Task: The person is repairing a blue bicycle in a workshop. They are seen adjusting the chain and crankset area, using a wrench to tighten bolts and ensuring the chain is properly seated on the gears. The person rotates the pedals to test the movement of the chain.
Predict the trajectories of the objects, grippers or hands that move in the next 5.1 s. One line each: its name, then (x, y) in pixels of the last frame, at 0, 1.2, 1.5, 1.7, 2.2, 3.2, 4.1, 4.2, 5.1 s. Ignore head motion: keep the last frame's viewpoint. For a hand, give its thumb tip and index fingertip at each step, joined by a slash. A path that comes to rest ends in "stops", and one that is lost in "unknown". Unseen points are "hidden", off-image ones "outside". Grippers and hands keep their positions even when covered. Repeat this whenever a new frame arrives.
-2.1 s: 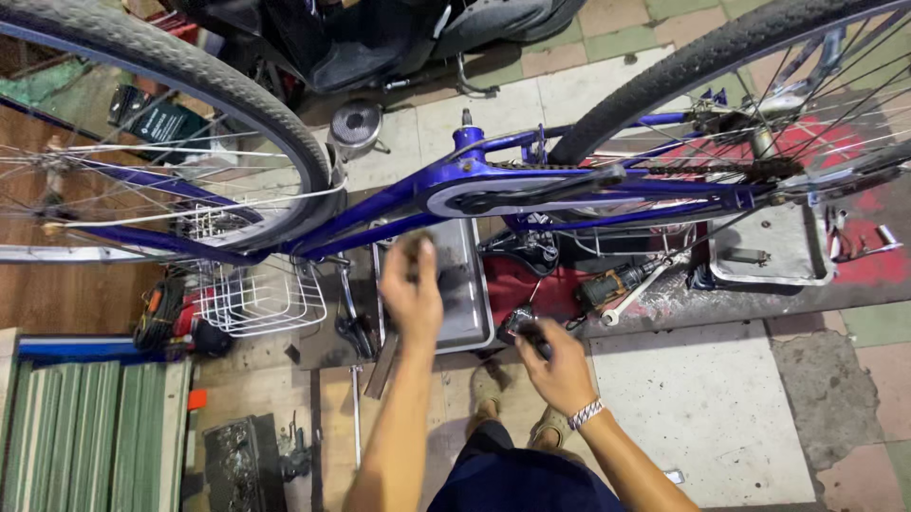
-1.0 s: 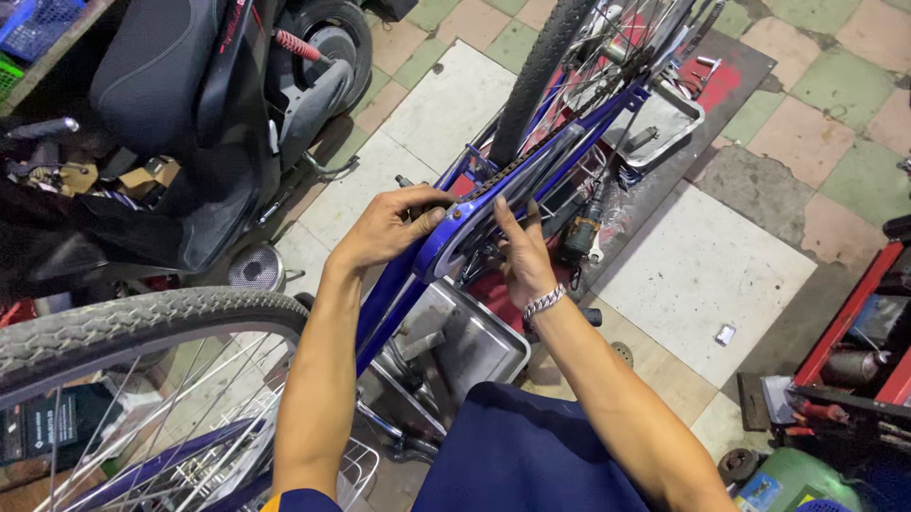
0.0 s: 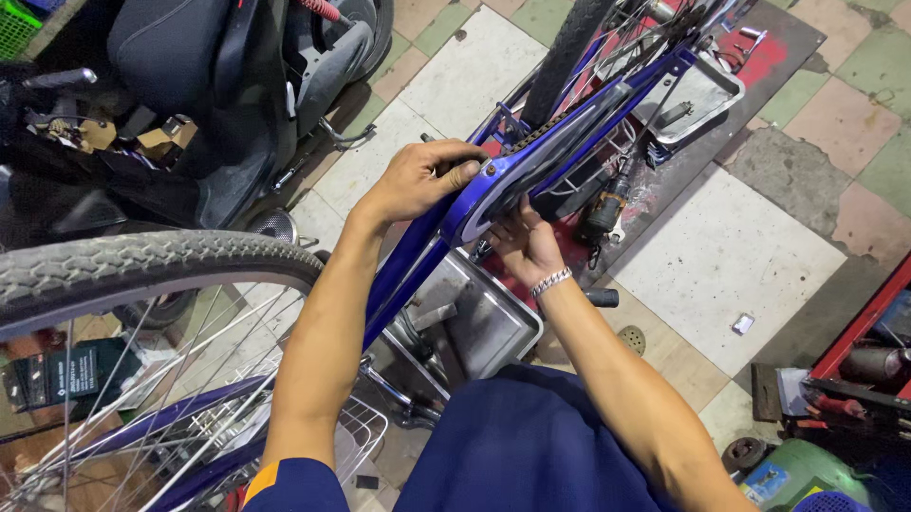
blue and silver chain guard: (534, 165) (504, 154) (503, 153) (509, 159) (505, 164) (488, 155) (485, 147) (486, 144) (480, 149)
left hand: (478, 171)/(483, 157) (468, 235)/(454, 216) (475, 216)/(459, 201) (476, 215)/(458, 200) (477, 217)/(459, 203) (471, 205)/(457, 195) (476, 203)/(457, 185) (478, 202)/(456, 183) (473, 203)/(452, 189)
right hand: (528, 195)/(503, 194) (501, 199)/(486, 190) (504, 186)/(490, 182) (507, 177)/(494, 170) (505, 177)/(494, 174) (507, 235)/(504, 224) (449, 207)/(447, 165) (450, 203)/(450, 159) (467, 189)/(444, 120)

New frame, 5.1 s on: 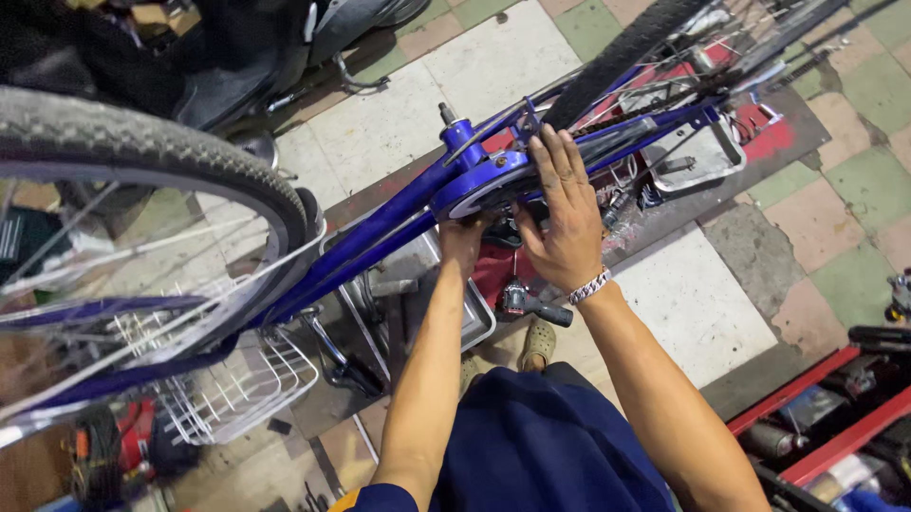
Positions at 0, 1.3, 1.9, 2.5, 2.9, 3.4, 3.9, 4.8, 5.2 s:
blue and silver chain guard: (530, 168) (583, 55) (620, 35) outside (613, 48) (611, 74) (576, 120) (549, 247) (537, 258)
left hand: (493, 214)/(478, 193) (494, 77)/(479, 52) (537, 111)/(541, 79) (554, 34)/(566, 1) (519, 82)/(555, 49) (457, 103)/(516, 48) (439, 144)/(488, 125) (482, 274)/(512, 256) (485, 287)/(515, 255)
right hand: (521, 207)/(534, 136) (562, 71)/(589, 38) (626, 13)/outside (637, 6)/outside (614, 64)/(648, 29) (534, 140)/(538, 110) (560, 144)/(530, 126) (513, 225)/(538, 204) (518, 226)/(534, 214)

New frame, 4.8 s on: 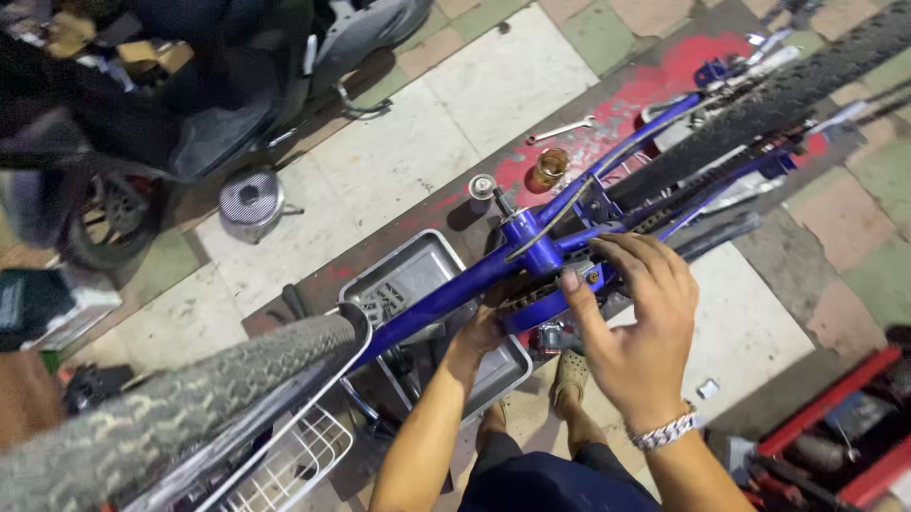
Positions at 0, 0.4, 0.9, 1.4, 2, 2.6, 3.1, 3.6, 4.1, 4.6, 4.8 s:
blue and silver chain guard: (591, 273) (579, 291) (569, 296) (565, 292) (586, 296) (592, 271) (569, 224) (644, 58) (668, 14) (663, 2) outside
left hand: (498, 300)/(529, 270) (506, 320)/(535, 272) (499, 320)/(532, 273) (497, 317)/(530, 268) (510, 302)/(543, 278) (532, 318)/(529, 279) (517, 279)/(506, 261) (536, 187)/(522, 162) (530, 13)/outside (568, 34)/outside (583, 40)/(591, 3)
right hand: (564, 274)/(596, 241) (570, 274)/(589, 253) (576, 265)/(593, 251) (520, 277)/(576, 239) (526, 284)/(582, 252) (624, 304)/(677, 252) (607, 341)/(601, 315) (602, 149)/(588, 130) (637, 6)/outside outside outside

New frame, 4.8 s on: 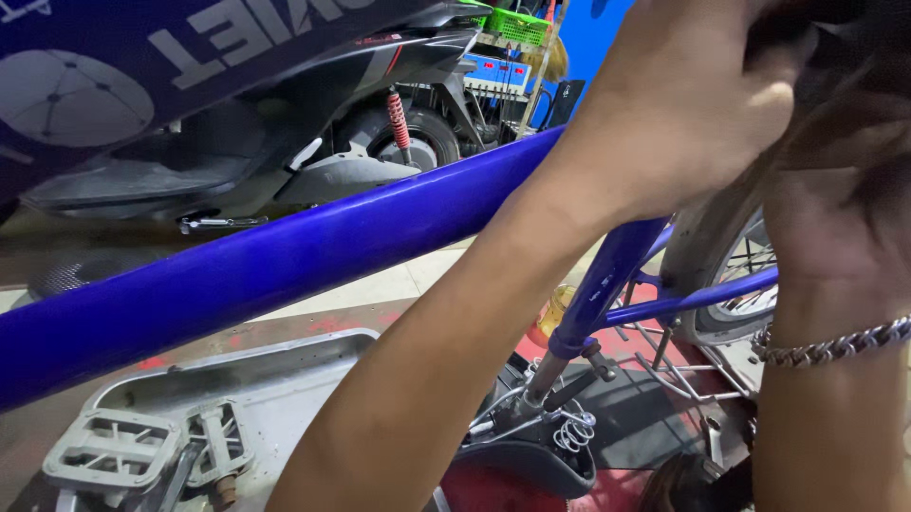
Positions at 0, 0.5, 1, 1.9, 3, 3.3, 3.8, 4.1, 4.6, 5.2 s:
blue and silver chain guard: (891, 54) (888, 27) (791, 191) outside outside outside outside outside outside outside
left hand: (790, 50)/(810, 2) (785, 69)/outside (611, 283)/(619, 269) unknown
right hand: (899, 83)/(882, 64) outside/(879, 70) (771, 272)/(726, 251) outside outside outside outside outside outside outside

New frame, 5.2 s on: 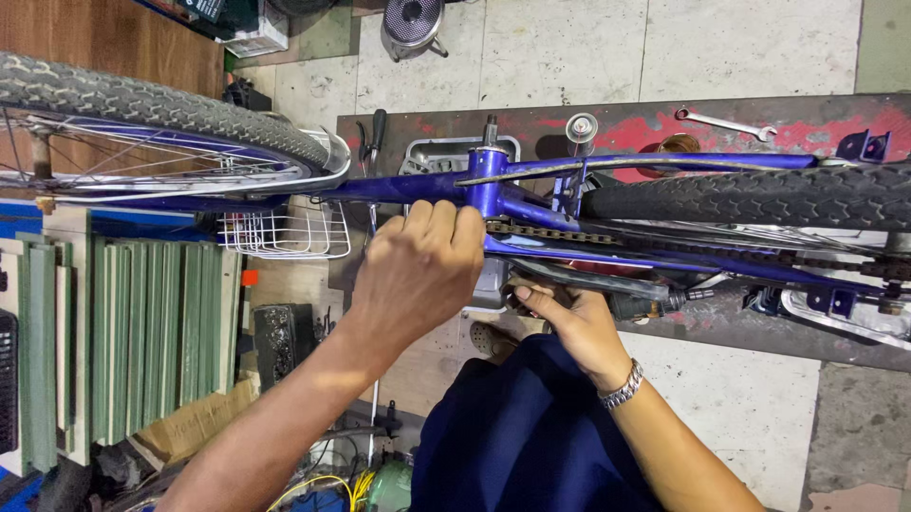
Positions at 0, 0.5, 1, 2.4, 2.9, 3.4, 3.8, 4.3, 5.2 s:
blue and silver chain guard: (576, 255) (577, 254) (578, 257) (584, 261) (572, 250) (585, 245) (562, 241) (562, 241) (588, 247)
left hand: (462, 230)/(449, 251) (470, 221)/(448, 243) (471, 225)/(450, 249) (485, 229)/(454, 248) (464, 218)/(438, 240) (500, 224)/(461, 234) (490, 256)/(452, 274) (746, 262)/(746, 273) (792, 264)/(799, 276)
right hand: (524, 295)/(521, 274) (524, 297)/(519, 276) (524, 295)/(519, 276) (523, 294)/(518, 279) (524, 296)/(519, 287) (525, 309)/(522, 293) (618, 310)/(614, 297) (732, 393)/(728, 377) (827, 388)/(816, 373)

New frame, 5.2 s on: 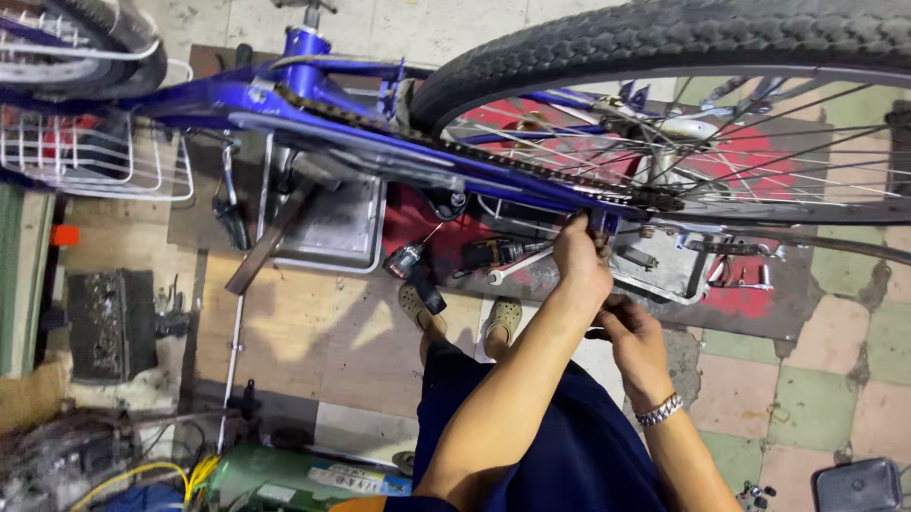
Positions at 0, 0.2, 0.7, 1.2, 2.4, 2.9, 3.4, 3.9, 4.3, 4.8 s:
left hand: (586, 212)/(590, 222) (590, 210)/(593, 218) (587, 211)/(588, 208) (587, 210)/(587, 201) (589, 203)/(592, 198) (583, 203)/(591, 196) (580, 205)/(585, 197) (580, 202)/(587, 200) (581, 202)/(593, 203) (578, 204)/(593, 212)
right hand: (602, 312)/(596, 301) (607, 313)/(599, 305) (613, 316)/(606, 306) (616, 313)/(610, 305) (617, 308)/(608, 295) (615, 302)/(609, 285) (617, 297)/(608, 286) (616, 296)/(611, 283) stops

